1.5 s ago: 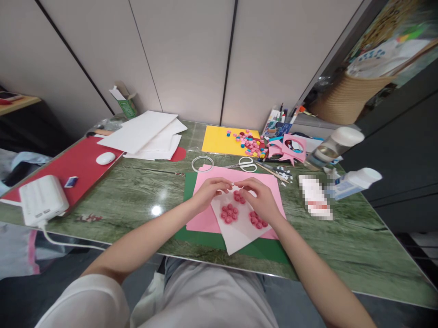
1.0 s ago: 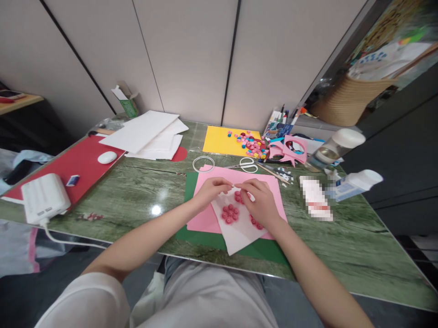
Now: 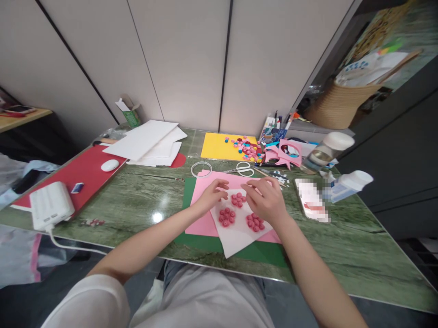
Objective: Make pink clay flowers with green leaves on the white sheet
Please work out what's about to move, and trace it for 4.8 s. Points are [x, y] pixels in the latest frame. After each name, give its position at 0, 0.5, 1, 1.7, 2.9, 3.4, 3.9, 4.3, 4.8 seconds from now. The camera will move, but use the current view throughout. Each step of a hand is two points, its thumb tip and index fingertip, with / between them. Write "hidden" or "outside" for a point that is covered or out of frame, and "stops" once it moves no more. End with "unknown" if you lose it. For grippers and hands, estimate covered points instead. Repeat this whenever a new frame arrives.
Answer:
small pink round piece: hidden hidden hidden [234, 188] [233, 190] [233, 190] [233, 190] [233, 192] [233, 198]
left hand: [226, 196]/[229, 185] [243, 160]/[250, 158] [247, 154]/[248, 152] [230, 188]/[230, 184] [232, 191]/[231, 187] [232, 191]/[231, 188] [232, 191]/[230, 188] [233, 195]/[231, 189] [233, 200]/[233, 194]
right hand: [250, 194]/[240, 188] [283, 172]/[285, 157] [283, 172]/[286, 156] [245, 192]/[237, 188] [244, 194]/[234, 190] [245, 194]/[234, 190] [242, 196]/[233, 192] [241, 196]/[234, 195] [251, 194]/[241, 189]

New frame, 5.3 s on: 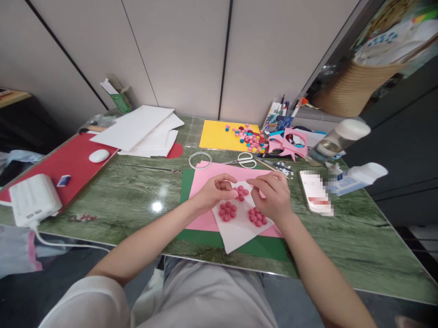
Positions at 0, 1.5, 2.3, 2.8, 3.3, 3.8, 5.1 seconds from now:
left hand: [237, 196]/[236, 184] [238, 197]/[232, 193] [237, 191]/[240, 184] [239, 193]/[240, 183] [236, 190]/[238, 183] [234, 187]/[235, 180] [235, 191]/[238, 184]
right hand: [257, 188]/[246, 184] [236, 202]/[232, 192] [240, 193]/[239, 188] [243, 191]/[239, 189] [242, 189]/[238, 188] [243, 191]/[237, 185] [241, 190]/[239, 190]

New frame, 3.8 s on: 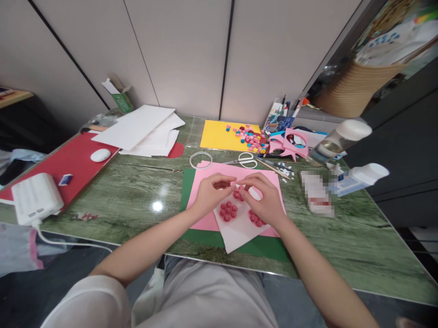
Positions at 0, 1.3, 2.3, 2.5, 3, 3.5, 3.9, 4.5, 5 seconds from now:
left hand: [235, 187]/[236, 180] [235, 190]/[239, 184] [241, 193]/[240, 185] [241, 193]/[240, 186] [237, 189]/[240, 181] [239, 188]/[243, 190] [240, 191]/[242, 191] [237, 186]/[241, 190] [237, 187]/[241, 189]
right hand: [244, 191]/[238, 185] [242, 190]/[240, 189] [291, 168]/[289, 168] [290, 171]/[286, 169] [261, 179]/[261, 175] [246, 191]/[242, 187] [246, 194]/[240, 190] stops

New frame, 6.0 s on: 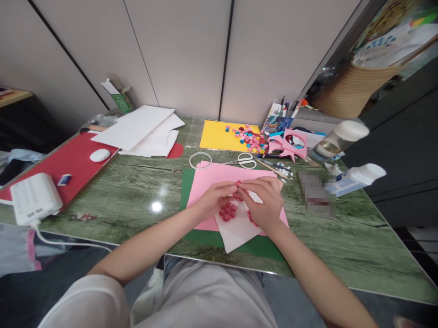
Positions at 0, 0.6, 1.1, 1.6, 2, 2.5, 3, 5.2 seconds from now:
small pink round piece: [238, 184] [247, 193] [244, 195] [244, 195] [244, 196] [245, 195] [245, 195] hidden
left hand: [238, 189]/[243, 189] [234, 205]/[245, 198] [232, 205]/[241, 199] [232, 205]/[241, 199] [235, 206]/[245, 195] [236, 207]/[246, 198] [232, 197]/[236, 188] unknown
right hand: [241, 189]/[240, 186] [253, 194]/[251, 193] [251, 198]/[247, 198] [249, 198]/[246, 198] [250, 196]/[245, 197] [253, 189]/[250, 186] [246, 195]/[248, 190] [220, 181]/[215, 174]

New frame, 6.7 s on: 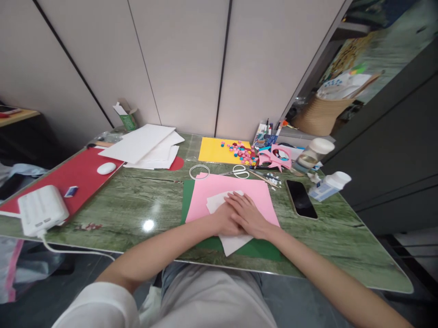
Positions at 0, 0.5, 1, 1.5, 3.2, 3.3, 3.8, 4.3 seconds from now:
white sheet with pink flowers: [234, 221] [234, 221] [234, 221] [234, 221] [234, 221] [234, 221] [234, 208] [238, 202]
left hand: [249, 228]/[255, 206] [271, 235]/[267, 212] [269, 233]/[266, 211] [216, 205]/[220, 195] [204, 180]/[207, 173] [204, 179]/[206, 174] [212, 185]/[218, 182] [211, 183]/[219, 180]
right hand: [233, 214]/[226, 199] [274, 184]/[261, 180] [266, 185]/[258, 184] [261, 193]/[257, 192] unknown

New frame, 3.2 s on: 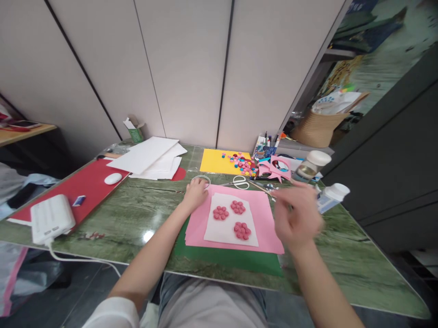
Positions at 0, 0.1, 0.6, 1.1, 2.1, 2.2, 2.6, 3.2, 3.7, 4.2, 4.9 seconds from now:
thin white tape roll: [201, 182] [201, 182] [201, 182] [201, 182] [229, 189] [229, 189] [229, 190] [227, 192] [227, 193] [231, 193] [200, 182]
left hand: [205, 190]/[208, 184] [204, 190]/[207, 185] [212, 195]/[218, 193] [212, 194]/[219, 191] [231, 201]/[234, 196] [233, 202]/[236, 197] [232, 204]/[236, 199] [230, 204]/[234, 199] [230, 206]/[235, 203] [232, 207]/[237, 204] [207, 192]/[213, 186]

